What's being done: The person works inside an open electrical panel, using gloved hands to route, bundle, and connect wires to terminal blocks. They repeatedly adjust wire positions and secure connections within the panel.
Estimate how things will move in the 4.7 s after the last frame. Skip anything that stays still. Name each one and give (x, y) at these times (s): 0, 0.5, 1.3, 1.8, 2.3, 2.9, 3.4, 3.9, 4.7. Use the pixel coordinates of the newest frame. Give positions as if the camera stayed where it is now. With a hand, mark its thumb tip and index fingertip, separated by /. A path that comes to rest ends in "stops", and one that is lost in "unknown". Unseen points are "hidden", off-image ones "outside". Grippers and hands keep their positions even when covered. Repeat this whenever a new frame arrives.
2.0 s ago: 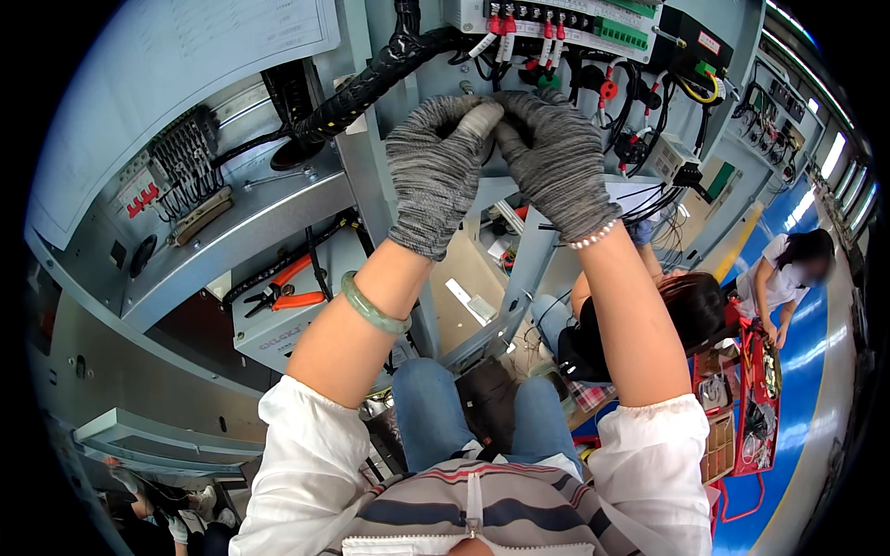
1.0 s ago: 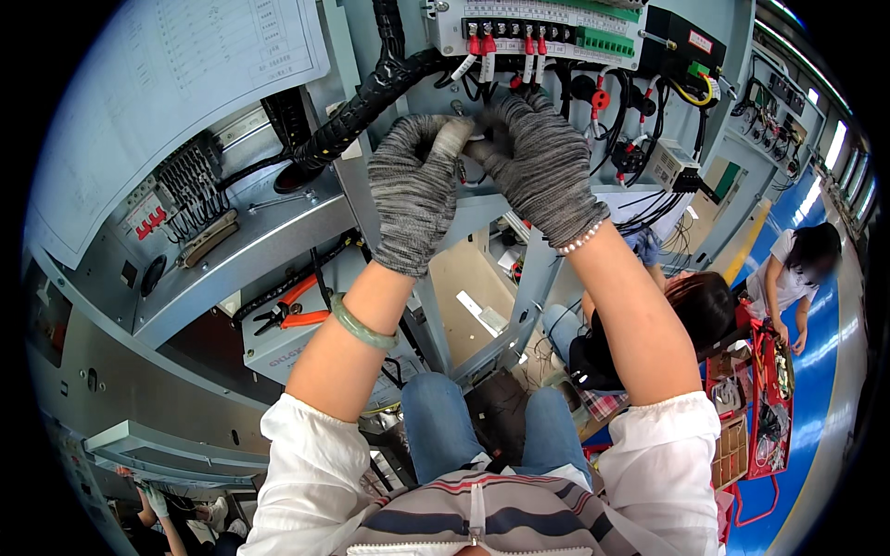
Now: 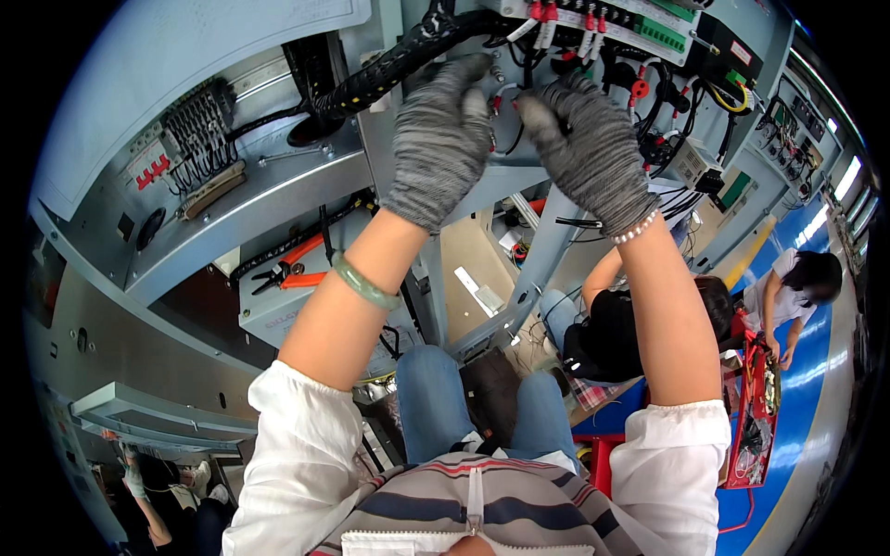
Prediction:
left hand: (483, 84)/(480, 62) (486, 92)/(491, 61) (494, 94)/(495, 63) (491, 100)/(492, 70) (496, 106)/(495, 75) (491, 109)/(493, 77) stops
right hand: (519, 113)/(530, 98) (497, 87)/(532, 76) (507, 86)/(531, 76) (507, 86)/(522, 79) (512, 90)/(522, 80) (509, 95)/(517, 77) (510, 95)/(517, 81) (515, 96)/(524, 86) (508, 92)/(522, 83)

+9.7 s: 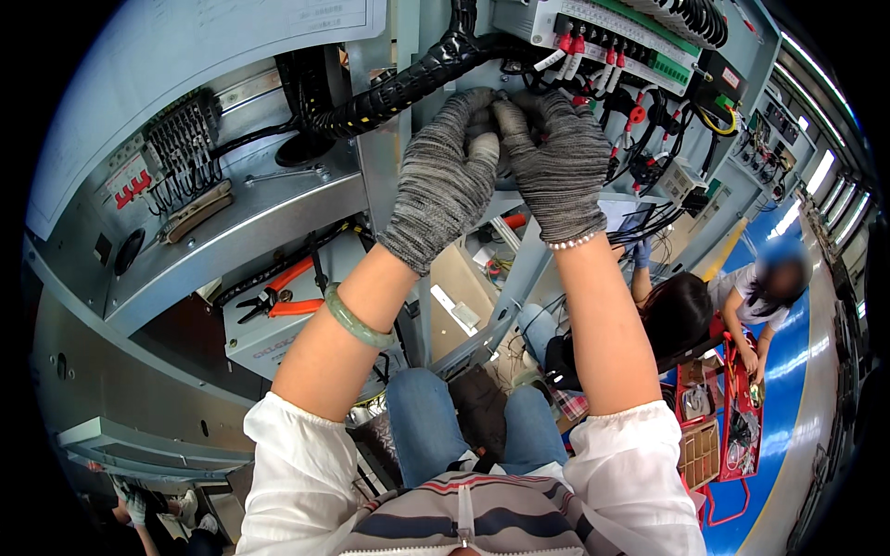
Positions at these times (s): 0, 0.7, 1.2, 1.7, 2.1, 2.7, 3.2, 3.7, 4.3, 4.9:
left hand: (494, 132)/(486, 100) (500, 133)/(490, 102) (497, 130)/(490, 105) (493, 161)/(502, 167) (482, 187)/(480, 188) (270, 197)/(268, 188) (264, 210)/(273, 191) (255, 211)/(271, 182) (468, 207)/(466, 180) (526, 123)/(512, 126)
right hand: (497, 109)/(513, 105) (495, 108)/(516, 100) (507, 117)/(513, 99) (517, 169)/(515, 144) (526, 179)/(513, 140) (503, 118)/(520, 96) (503, 105)/(519, 95) (510, 106)/(520, 96) (598, 174)/(612, 162) (575, 182)/(586, 169)

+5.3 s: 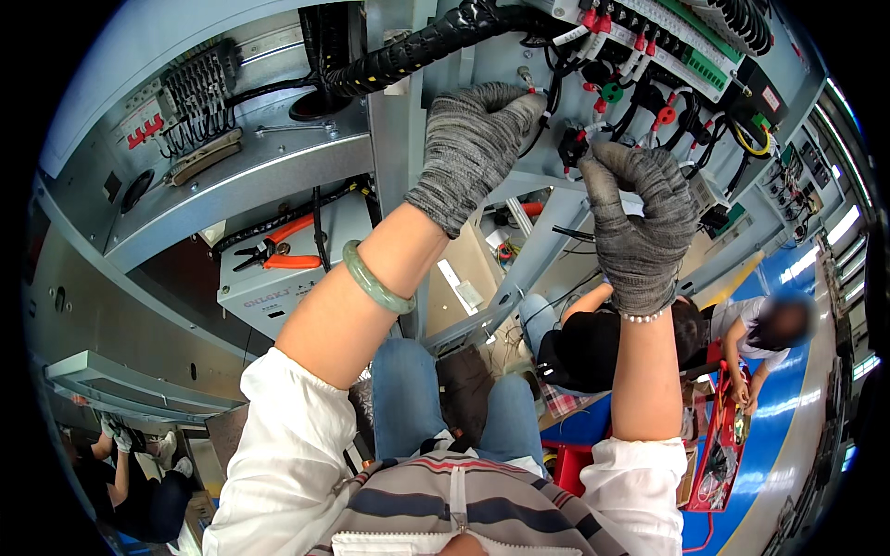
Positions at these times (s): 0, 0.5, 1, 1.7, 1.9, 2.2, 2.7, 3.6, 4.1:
left hand: (546, 104)/(532, 107) (548, 93)/(524, 102) (538, 91)/(522, 94) (540, 86)/(527, 91) (545, 92)/(526, 97) (537, 92)/(518, 99) (530, 82)/(510, 84) (529, 125)/(516, 95) (518, 96)/(515, 73)
right hand: (588, 168)/(598, 152) (554, 120)/(567, 108) (556, 123)/(569, 107) (550, 111)/(564, 90) (555, 117)/(566, 101) (551, 117)/(562, 94) (544, 101)/(558, 79) (525, 86)/(543, 74) (529, 83)/(546, 74)

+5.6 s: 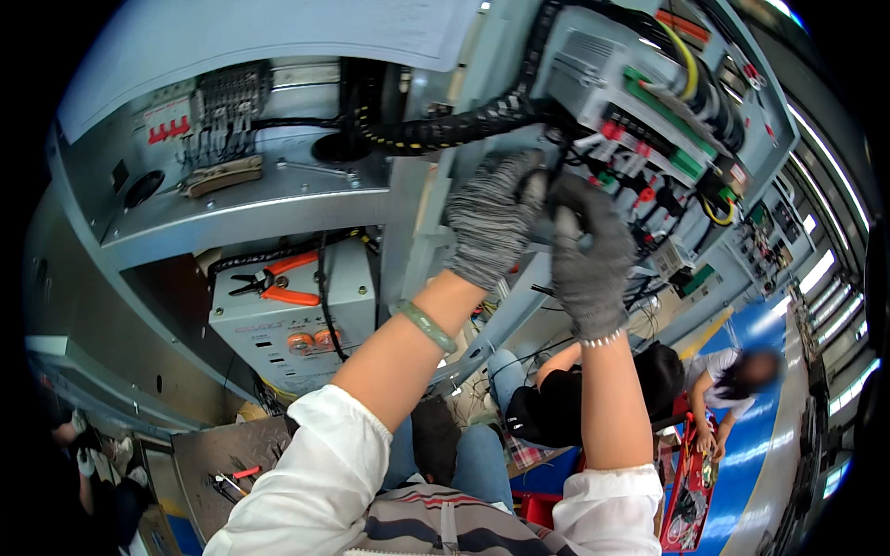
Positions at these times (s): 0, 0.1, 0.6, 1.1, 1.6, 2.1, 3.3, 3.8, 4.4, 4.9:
left hand: (536, 178)/(532, 157) (545, 185)/(544, 164) (558, 185)/(555, 167) (549, 184)/(548, 167) (545, 178)/(540, 159) (545, 178)/(543, 157) stops
right hand: (563, 210)/(565, 178) (544, 230)/(552, 204) (329, 200)/(329, 185) (355, 208)/(351, 189) (561, 177)/(560, 175) (557, 171)/(561, 173) (548, 164)/(566, 161) (552, 167)/(567, 162) (558, 167)/(575, 162) (553, 172)/(567, 160)

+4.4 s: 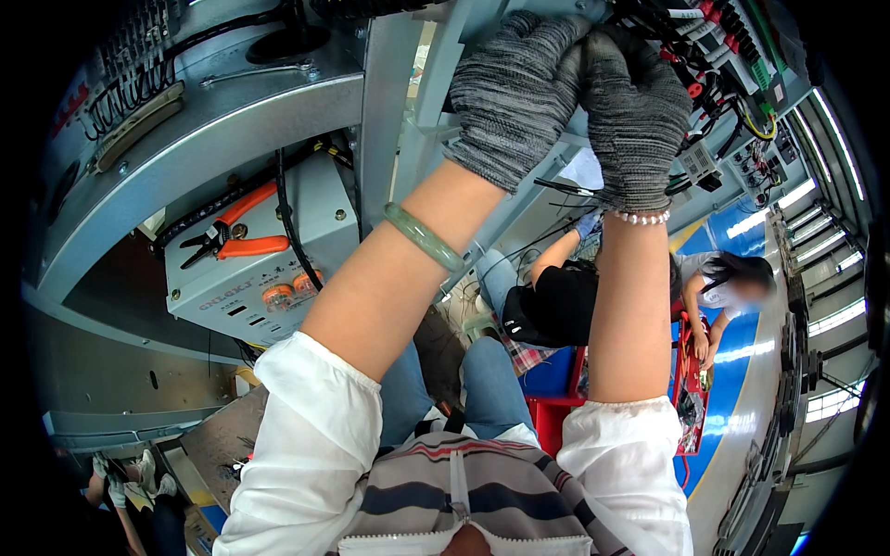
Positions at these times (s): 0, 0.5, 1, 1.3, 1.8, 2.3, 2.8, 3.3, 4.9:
left hand: (580, 51)/(575, 29) (578, 46)/(577, 22) (561, 51)/(579, 24) (563, 53)/(577, 27) (561, 51)/(576, 21) (567, 53)/(571, 23) (557, 54)/(564, 24) (557, 57)/(566, 29) (564, 50)/(563, 15)
right hand: (590, 41)/(604, 39) (587, 46)/(598, 35) (583, 47)/(596, 38) (588, 42)/(601, 40) (588, 33)/(595, 37) (571, 44)/(594, 37) (565, 41)/(583, 40) (572, 57)/(587, 54) (561, 46)/(600, 38)

